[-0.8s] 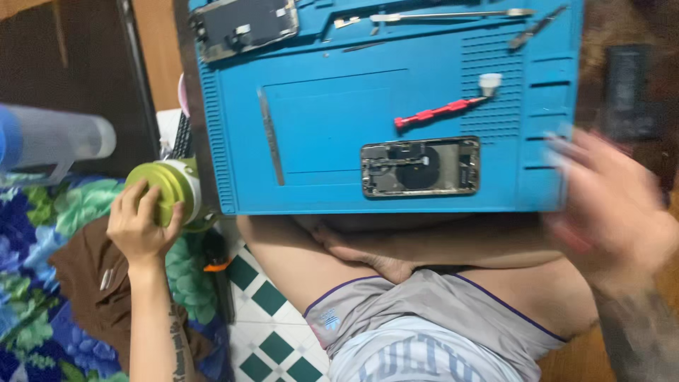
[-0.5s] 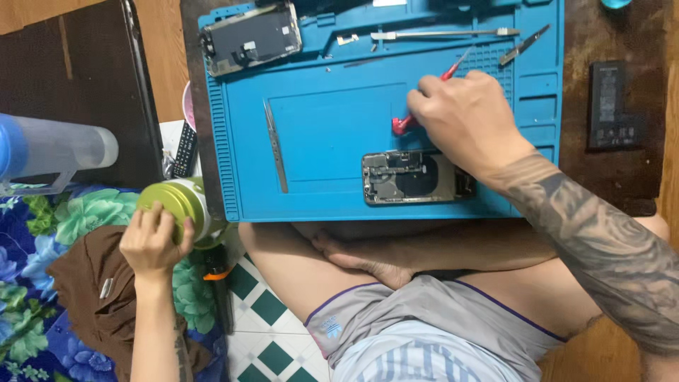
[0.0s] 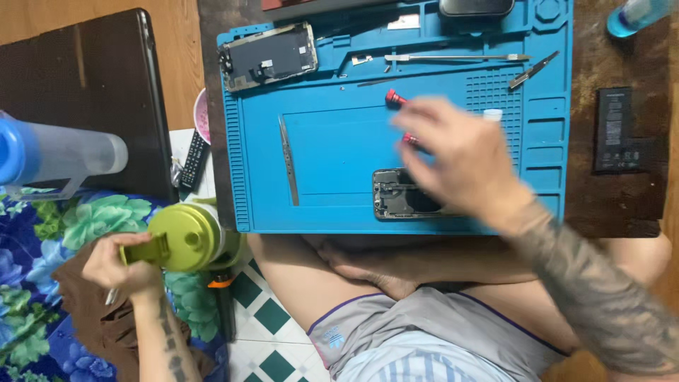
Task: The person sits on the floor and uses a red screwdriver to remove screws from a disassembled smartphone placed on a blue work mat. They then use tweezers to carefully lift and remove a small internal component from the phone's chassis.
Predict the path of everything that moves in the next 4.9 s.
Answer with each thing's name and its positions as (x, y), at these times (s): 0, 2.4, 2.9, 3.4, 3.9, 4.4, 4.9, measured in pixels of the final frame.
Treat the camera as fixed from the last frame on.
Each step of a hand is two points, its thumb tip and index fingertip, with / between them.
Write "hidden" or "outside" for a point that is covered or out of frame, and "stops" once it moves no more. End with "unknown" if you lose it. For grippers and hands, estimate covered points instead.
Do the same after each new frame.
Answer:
green insulated jug with white band: (196, 236) hidden outside (324, 337) (184, 351) (205, 266) (205, 248)
red precision screwdriver: (414, 109) hidden (433, 107) stops

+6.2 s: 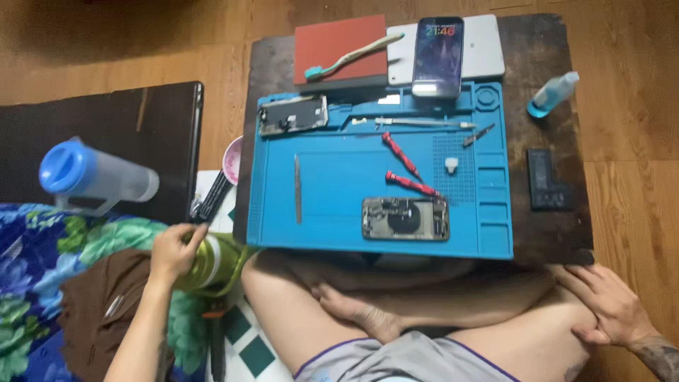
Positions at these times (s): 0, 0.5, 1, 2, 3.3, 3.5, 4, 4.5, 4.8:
green insulated jug with white band: (210, 262) (194, 258) stops
red precision screwdriver: (416, 186) (416, 186) (416, 186) (414, 184) (511, 114) (556, 120) (557, 134) (550, 167) (548, 169)
left hand: (206, 233)/(203, 239) (287, 223)/(289, 214) (339, 188)/(335, 192) (354, 150)/(362, 167) (336, 157)/(344, 175) (356, 161)/(357, 172) (370, 172)/(370, 173) (370, 173)/(368, 169) (373, 174)/(374, 168)
right hand: (573, 337)/(562, 279) outside/(655, 358) outside/(541, 371) (422, 193)/(427, 183) (483, 122)/(495, 106) (566, 109)/(573, 98) (534, 137)/(553, 128) (528, 166)/(549, 157) (525, 168)/(547, 160)

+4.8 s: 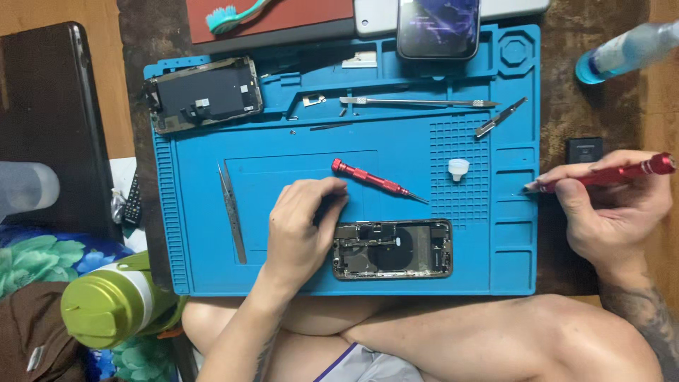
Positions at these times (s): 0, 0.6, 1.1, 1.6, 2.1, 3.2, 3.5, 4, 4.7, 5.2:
red precision screwdriver: (377, 181) (377, 181) (377, 181) (377, 181) (377, 181) (377, 181) (377, 181) (377, 181) (377, 181) (363, 185)
red precision screwdriver: (596, 176) (601, 178) (602, 177) (651, 212) (476, 307) (472, 292) (467, 292) (465, 297) (457, 280) (402, 142)
left hand: (343, 201)/(344, 193) (350, 203)/(344, 192) (352, 205)/(347, 194) (357, 240)/(353, 237) (413, 322)/(394, 296) (400, 296)/(392, 296) (402, 298)/(393, 295) (399, 295)/(391, 292) (399, 292)/(392, 290) (384, 290)/(368, 293)
right hand: (564, 178)/(603, 170) (559, 182)/(605, 176) (557, 185)/(601, 178) (621, 222)/(672, 215) (450, 327)/(464, 309) (444, 314)/(459, 294) (440, 315)/(454, 294) (436, 317)/(448, 302) (428, 299)/(444, 284) (372, 190)/(394, 169)

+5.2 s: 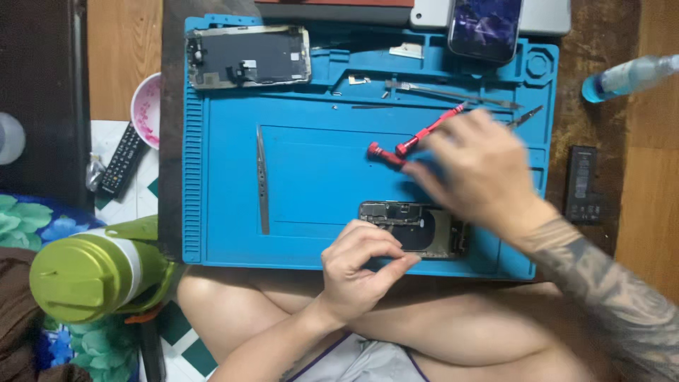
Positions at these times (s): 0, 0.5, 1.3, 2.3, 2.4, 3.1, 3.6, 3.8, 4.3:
red precision screwdriver: (401, 162) (498, 241) (487, 256) (484, 248) (484, 250) (480, 224) (464, 210) (461, 206) (446, 206)
left hand: (419, 259)/(403, 261) (419, 255)/(406, 253) (419, 248)/(414, 248) (416, 251)/(414, 248) (414, 249)/(413, 247) (419, 256)/(403, 220) stops
right hand: (405, 169)/(429, 151) (482, 251)/(496, 239) (464, 257)/(482, 257) (459, 244)/(473, 249) (459, 245)/(473, 251) (463, 206)/(449, 221) (440, 223)/(501, 203) (438, 222)/(493, 198) (415, 229)/(475, 201)

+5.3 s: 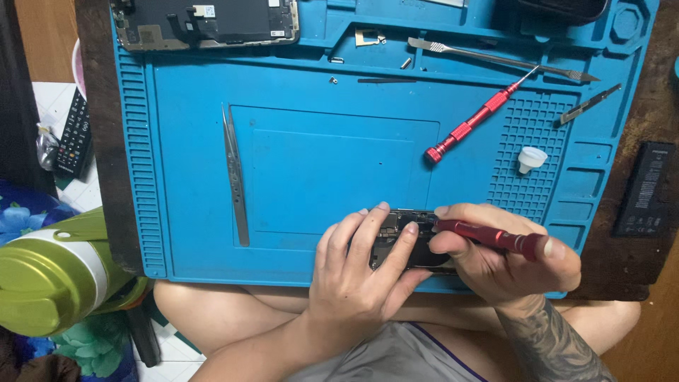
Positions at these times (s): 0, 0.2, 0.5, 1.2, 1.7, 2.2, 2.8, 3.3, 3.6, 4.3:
red precision screwdriver: (486, 235) (487, 235) (486, 236) (487, 234) (486, 232) (505, 244) (489, 252) (497, 253) (503, 251) (489, 254)
left hand: (431, 276)/(413, 232) (431, 278)/(414, 232) (430, 271)/(413, 232) (431, 273)/(415, 231) (431, 274)/(414, 231) (418, 271)/(403, 243) (417, 265)/(402, 266) stops
right hand: (530, 239)/(457, 217) (544, 247)/(456, 215) (443, 262)/(529, 256) (450, 239)/(543, 253) (445, 239)/(546, 238) (466, 255)/(585, 218) (455, 258)/(558, 228) (463, 263)/(533, 217) (474, 254)/(579, 236) (450, 270)/(551, 240)

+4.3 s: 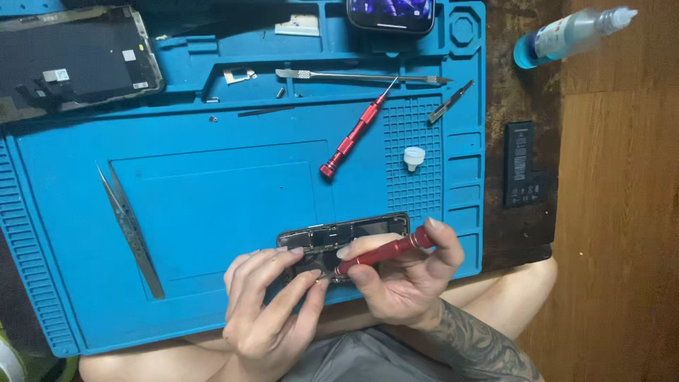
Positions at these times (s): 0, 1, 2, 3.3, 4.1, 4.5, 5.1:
red precision screwdriver: (382, 254) (413, 237) (370, 237) (316, 244) (321, 246) (314, 248) (560, 173)
left hand: (326, 281)/(317, 280) (315, 295)/(281, 263) (336, 286)/(313, 246) stops
right hand: (355, 276)/(425, 230) (482, 228)/(380, 240) (351, 251)/(385, 232) (318, 250)/(320, 259) (298, 277)/(345, 259) (317, 262)/(325, 264) (544, 168)/(586, 170)

